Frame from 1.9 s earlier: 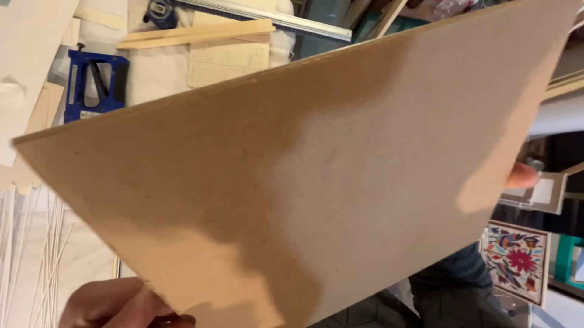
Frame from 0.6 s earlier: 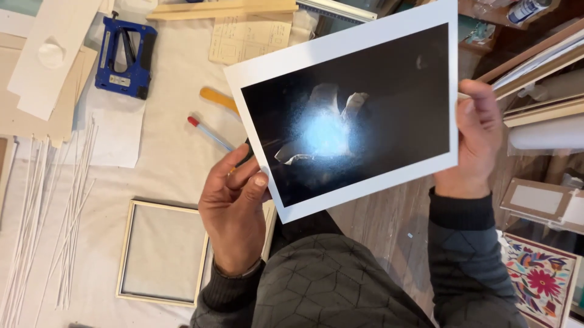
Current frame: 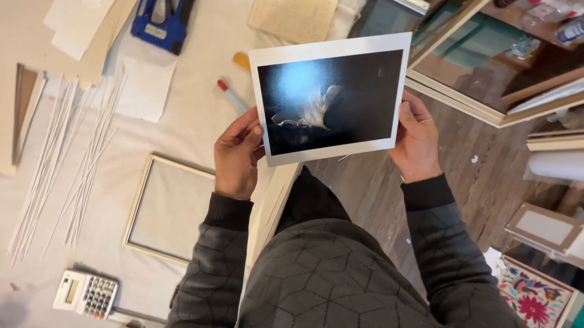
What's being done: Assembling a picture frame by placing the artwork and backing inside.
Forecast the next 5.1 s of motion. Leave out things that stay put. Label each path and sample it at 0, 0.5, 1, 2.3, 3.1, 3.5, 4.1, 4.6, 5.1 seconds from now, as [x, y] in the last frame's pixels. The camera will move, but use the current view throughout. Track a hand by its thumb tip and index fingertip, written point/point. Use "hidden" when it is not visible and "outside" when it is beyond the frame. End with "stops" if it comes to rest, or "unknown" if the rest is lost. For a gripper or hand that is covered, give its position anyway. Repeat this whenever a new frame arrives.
flower photo print on brown backing board: [330, 100] [229, 224] [249, 197] [271, 133] [262, 144] [257, 144] [257, 148] [252, 148] [245, 138]
yellow-handled flat brush: [243, 61] [243, 61] [227, 92] [86, 206] [200, 132] [21, 207] outside outside [47, 227]
left hand: [258, 130]/[257, 108] [197, 277]/[199, 254] [236, 250]/[227, 231] [238, 185]/[242, 158] [227, 200]/[233, 173] [224, 200]/[233, 172] [218, 207]/[227, 180] [212, 210]/[227, 183] [208, 197]/[217, 177]
right hand: [406, 103]/[397, 90] [296, 128]/[297, 122] [279, 86]/[279, 67] [237, 149]/[229, 137] [286, 105]/[293, 95] [231, 157]/[229, 142] [257, 177]/[253, 164] [243, 182]/[238, 172] [260, 192]/[254, 186]

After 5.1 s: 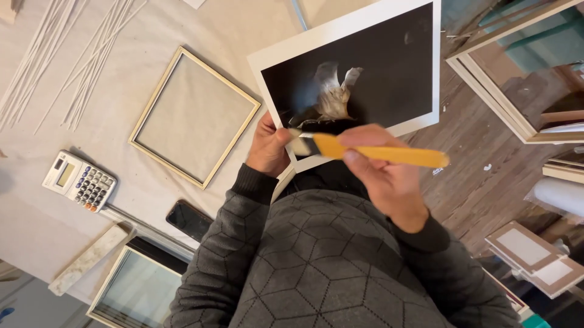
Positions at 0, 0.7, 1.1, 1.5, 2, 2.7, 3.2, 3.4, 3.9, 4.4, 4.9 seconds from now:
flower photo print on brown backing board: [349, 77] [334, 69] [327, 69] [328, 70] [334, 77] [322, 80] [311, 67] [300, 71] [318, 76] [327, 86] [336, 99]
yellow-handled flat brush: [365, 151] [536, 85] [514, 109] [385, 153] [398, 148] [583, 80] [432, 139] outside [372, 150] [395, 131] [482, 70]
left hand: [285, 131]/[294, 111] [268, 121]/[281, 96] [263, 117]/[276, 93] [259, 116]/[273, 94] [267, 126]/[283, 98] [255, 131]/[277, 105] [238, 122]/[264, 90] [231, 124]/[252, 94] [256, 125]/[267, 104] [256, 141]/[273, 114] [266, 147]/[280, 126]
right hand: [362, 149]/[362, 140] [520, 102]/[539, 95] [495, 120]/[510, 115] [368, 162]/[374, 155] [381, 157]/[387, 142] outside [422, 144]/[426, 140] outside [356, 159]/[357, 148] [376, 143]/[377, 130] [447, 78]/[467, 77]

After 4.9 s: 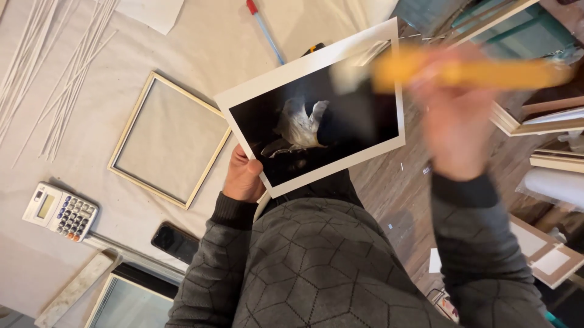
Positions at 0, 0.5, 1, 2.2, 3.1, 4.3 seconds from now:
flower photo print on brown backing board: [316, 111] [334, 148] [333, 155] [311, 81] [302, 87] [326, 111]
yellow-handled flat brush: [447, 73] [434, 27] [361, 88] [498, 92] [468, 113] outside
left hand: [252, 165]/[265, 143] [250, 159]/[274, 140] [256, 140]/[289, 125] [260, 146]/[261, 133] [250, 158]/[250, 142] [267, 178]/[269, 162]
right hand: [416, 83]/[434, 81] [425, 42]/[400, 49] [357, 110]/[362, 119] [551, 90]/[500, 82] [477, 115]/[474, 107] [521, 27]/[513, 18]

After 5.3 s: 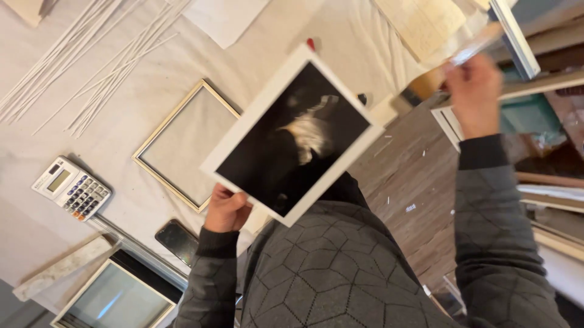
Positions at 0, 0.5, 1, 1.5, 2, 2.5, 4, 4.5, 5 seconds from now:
flower photo print on brown backing board: [293, 137] [280, 145] [281, 153] [259, 177] [257, 179] [263, 174] [267, 185] [256, 161] [256, 160]
yellow-handled flat brush: [438, 77] [415, 23] [418, 39] stops
left hand: [242, 197]/[243, 180] [247, 218]/[244, 194] [223, 206]/[227, 181] [203, 225]/[202, 206] [206, 228]/[205, 219] [210, 226]/[213, 222] [241, 242]/[232, 228] [235, 215]/[222, 201] [236, 214]/[222, 201]
right hand: [448, 64]/[451, 67] [411, 2]/[404, 4] [332, 85]/[318, 91] [305, 118]/[297, 120] [300, 118]/[297, 122] [304, 112]/[299, 116] [309, 151]/[301, 139] [299, 130]/[293, 116] [298, 130]/[291, 116]

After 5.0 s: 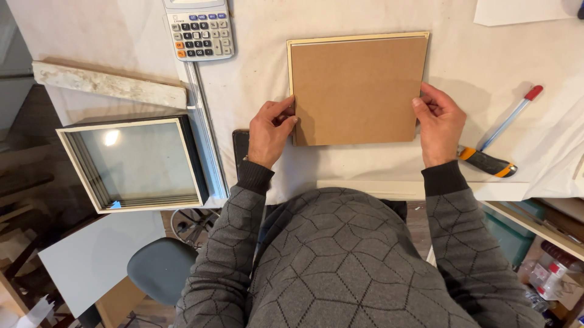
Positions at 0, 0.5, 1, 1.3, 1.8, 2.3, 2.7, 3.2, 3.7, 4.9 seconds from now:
flower photo print on brown backing board: [358, 91] [352, 92] [348, 91] [346, 93] [347, 88] [346, 89] [334, 89] [327, 89] [329, 94] [335, 100]
left hand: [295, 119]/[293, 97] [291, 118]/[290, 98] [290, 119]/[287, 100] [290, 121]/[285, 105] [286, 118]/[281, 104] [286, 121]/[277, 103] [278, 123]/[268, 106] [277, 128]/[264, 97] [277, 128]/[272, 94] [284, 109]/[271, 64]
right hand: [415, 101]/[422, 85] [411, 101]/[418, 84] [405, 99]/[412, 83] [404, 100]/[409, 90] [405, 96]/[412, 86] [406, 95]/[412, 87] [397, 93]/[403, 86] [387, 94]/[397, 83] [386, 100]/[387, 63] [388, 83]/[389, 48]

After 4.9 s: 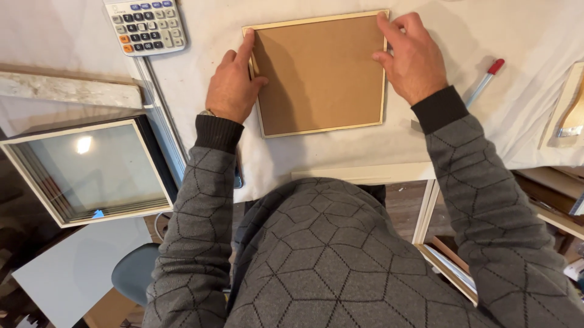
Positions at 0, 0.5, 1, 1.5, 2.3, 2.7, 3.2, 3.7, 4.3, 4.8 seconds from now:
flower photo print on brown backing board: [318, 75] [318, 71] [313, 70] [318, 70] [325, 73] [325, 79] [367, 123] [375, 133] [428, 161] [455, 232]
black picture frame with pale wood back: [318, 75] [318, 75] [318, 75] [318, 75] [325, 75] [326, 80] [370, 126] [378, 136] [436, 168] [461, 244]
left hand: [263, 83]/[248, 29] [260, 107]/[250, 58] [260, 123]/[249, 80] [259, 120]/[252, 77] [267, 94]/[245, 74] [278, 94]/[250, 92] [274, 107]/[248, 110] [274, 124]/[243, 119] [251, 160]/[246, 146] [259, 250]/[229, 199]
right hand: [376, 59]/[380, 17] [373, 95]/[384, 57] [369, 122]/[377, 88] [370, 125]/[378, 90] [384, 85]/[399, 74] [378, 87]/[392, 87] [471, 111]/[487, 124] [490, 118]/[514, 140] outside unknown

